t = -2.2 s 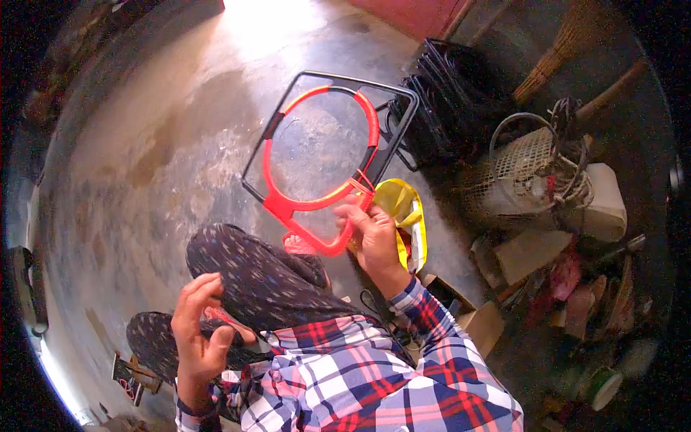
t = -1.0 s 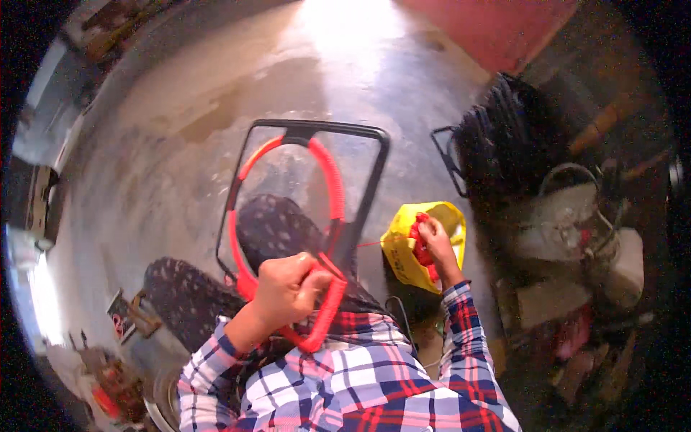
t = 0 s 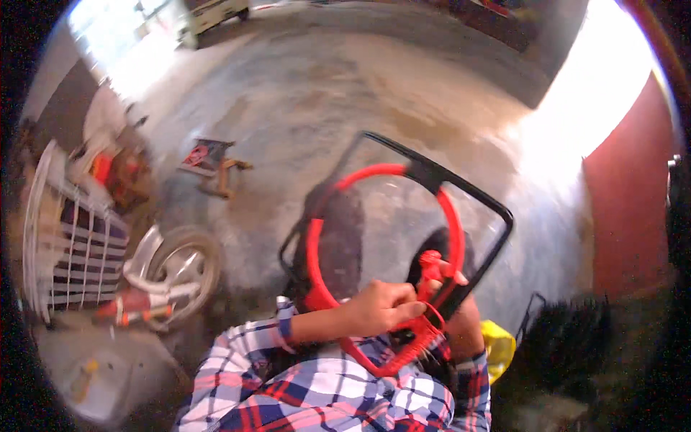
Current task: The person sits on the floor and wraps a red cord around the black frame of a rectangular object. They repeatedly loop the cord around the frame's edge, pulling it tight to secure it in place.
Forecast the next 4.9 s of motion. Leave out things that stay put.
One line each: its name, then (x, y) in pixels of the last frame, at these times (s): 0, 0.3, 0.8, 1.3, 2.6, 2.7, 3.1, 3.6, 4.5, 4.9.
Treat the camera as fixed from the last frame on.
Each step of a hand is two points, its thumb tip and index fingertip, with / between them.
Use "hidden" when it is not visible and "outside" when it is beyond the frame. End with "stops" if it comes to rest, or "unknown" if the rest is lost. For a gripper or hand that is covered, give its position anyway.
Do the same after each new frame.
black rectangular frame with red-wrapped ring: (389, 246) (373, 254) (373, 252) (361, 251) (364, 256) (365, 257) (358, 261) (351, 258) stops
bundle of red cord: (430, 275) (399, 280) (386, 278) (395, 317) (441, 322) (442, 322) (438, 329) (436, 321) (436, 321) (492, 344)
left hand: (422, 310)/(408, 310) (411, 285)/(407, 275) (403, 277)/(401, 264) (406, 322)/(401, 297) (397, 303)/(397, 313) (398, 305)/(399, 312) (392, 310)/(395, 315) (389, 302)/(397, 309) (391, 297)/(397, 305) (394, 302)/(389, 317)
right hand: (449, 270)/(438, 263) (418, 283)/(414, 270) (453, 271)/(450, 265) (395, 313)/(405, 284) (419, 327)/(419, 319) (421, 325)/(418, 319) (416, 333)/(417, 331) (418, 327)/(418, 327) (419, 328)/(420, 327) (506, 328)/(498, 327)

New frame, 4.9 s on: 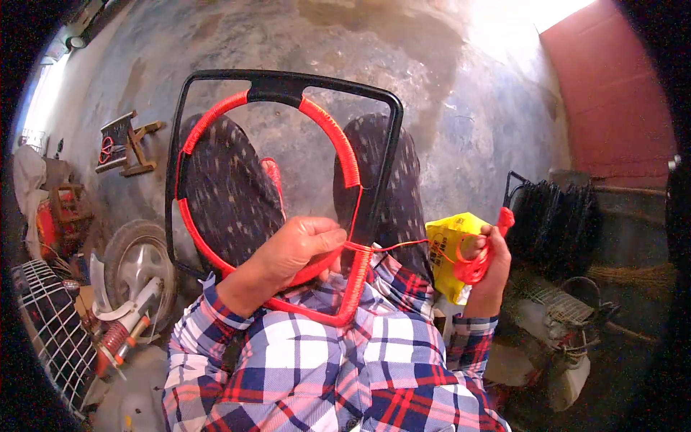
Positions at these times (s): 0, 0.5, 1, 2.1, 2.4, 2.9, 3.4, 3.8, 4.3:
bundle of red cord: (483, 254) (486, 239) (348, 217) (318, 184) (351, 198) (512, 284) (428, 262) (444, 284) (511, 270)
left hand: (343, 230)/(344, 249) (348, 232)/(350, 248) (330, 227)/(337, 201) (335, 210)/(344, 199) (343, 217)/(356, 208) (343, 227)/(353, 206) (350, 245)/(347, 229) (349, 242)/(340, 240) (328, 217)/(348, 221)
right hand: (495, 229)/(486, 229) (501, 227)/(499, 215) (370, 217)/(362, 187) (380, 242)/(385, 213) (391, 241)/(397, 218) (542, 255)/(530, 250) (413, 252)/(419, 244) (441, 278)/(448, 262) (523, 236)/(519, 234)

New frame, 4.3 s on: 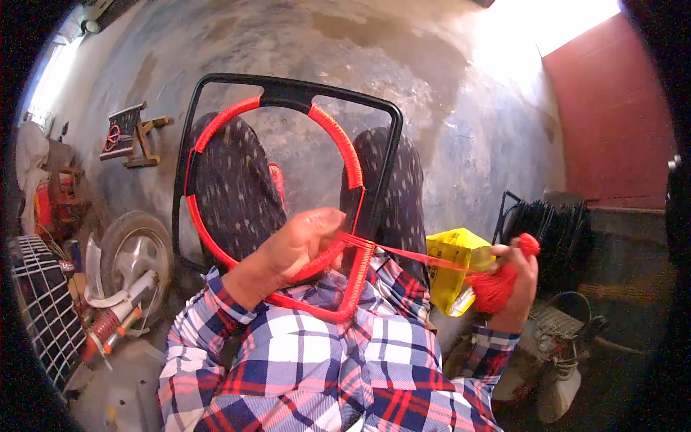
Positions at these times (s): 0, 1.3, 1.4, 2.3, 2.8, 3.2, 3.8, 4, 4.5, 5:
bundle of red cord: (503, 279) (325, 209) (326, 208) (502, 284) (422, 261) (425, 265) (401, 255) (393, 255) stops
left hand: (334, 219)/(353, 225) (313, 195)/(321, 195) (338, 229)/(326, 204) (322, 196)/(341, 192) (338, 220)/(363, 216) (339, 234)/(359, 235) (341, 241)/(345, 249) (340, 242)/(344, 250) (337, 244)/(346, 249) (341, 244)/(357, 251)
right hand: (515, 247)/(511, 246) (397, 231)/(420, 181) (365, 247)/(375, 198) (519, 274)/(505, 269) (406, 261)/(404, 227) (414, 256)/(408, 233) (381, 253)/(384, 251) (375, 257)/(379, 253) (369, 259)/(379, 252) (374, 260)/(371, 240)

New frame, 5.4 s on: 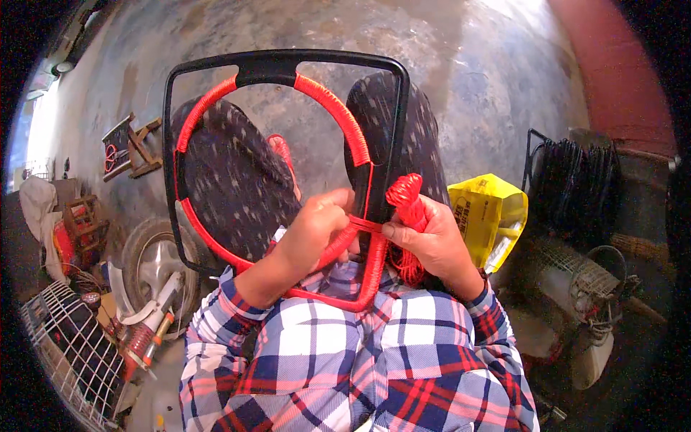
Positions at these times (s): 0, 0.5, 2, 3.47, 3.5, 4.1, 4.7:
bundle of red cord: (408, 225) (408, 225) (530, 216) (469, 225) (484, 238) (461, 227) (463, 234)
left hand: (346, 216)/(366, 219) (349, 219)/(370, 217) (359, 211)/(368, 198) (352, 205)/(362, 187) (353, 204)/(363, 186) (354, 213)/(362, 196) (357, 219)/(349, 212)
right hand: (386, 231)/(380, 208) (387, 232)/(383, 208) (538, 194)/(534, 195) (514, 227)/(502, 209) (535, 235)/(520, 221) (446, 216)/(447, 200) (442, 238)/(448, 220)

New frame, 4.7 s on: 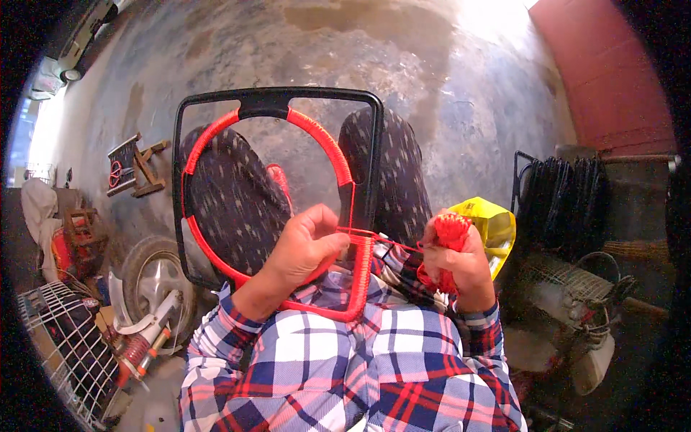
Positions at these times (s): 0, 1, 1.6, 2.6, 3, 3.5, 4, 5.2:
bundle of red cord: (445, 248) (559, 243) (403, 259) (315, 204) (419, 202) (491, 248) (458, 230) (456, 245)
left hand: (348, 238)/(340, 232) (322, 199)/(344, 205) (310, 188)/(350, 192) (303, 208)/(316, 192) (299, 217)/(304, 191) (309, 190)/(327, 174) (318, 199)/(348, 195) (333, 222)/(354, 212)
right hand: (425, 253)/(430, 236) (585, 233)/(576, 232) (382, 258)/(390, 189) (366, 223)/(373, 156) (414, 207)/(418, 198) (496, 239)/(492, 231) (453, 223)/(446, 207) (476, 222)/(467, 232)

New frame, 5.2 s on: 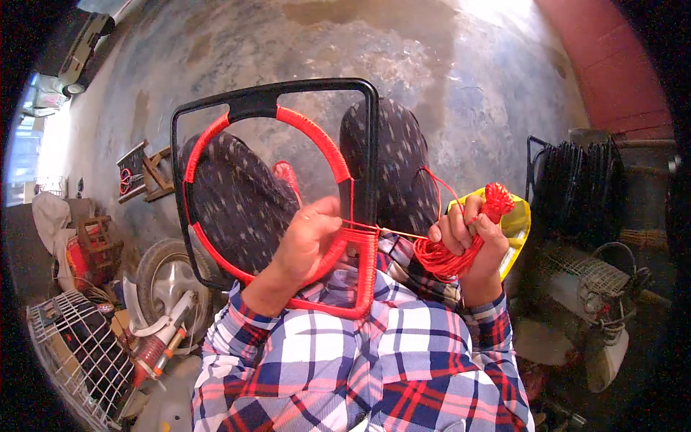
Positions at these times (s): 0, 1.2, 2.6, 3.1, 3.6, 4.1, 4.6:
bundle of red cord: (464, 240) (457, 254) (404, 235) (402, 235) (401, 232) (421, 234) (417, 252)
left hand: (337, 220)/(359, 208) (340, 227)/(360, 214) (347, 233)/(367, 222) (345, 231)/(369, 220) (347, 224)/(362, 223) (355, 223)/(366, 224) (355, 228)/(365, 228)
right hand: (485, 215)/(476, 226) (466, 236)/(469, 244) (382, 228)/(385, 219) (381, 228)/(380, 215) (379, 230)/(384, 211) (402, 222)/(406, 216) (398, 242)/(401, 236)

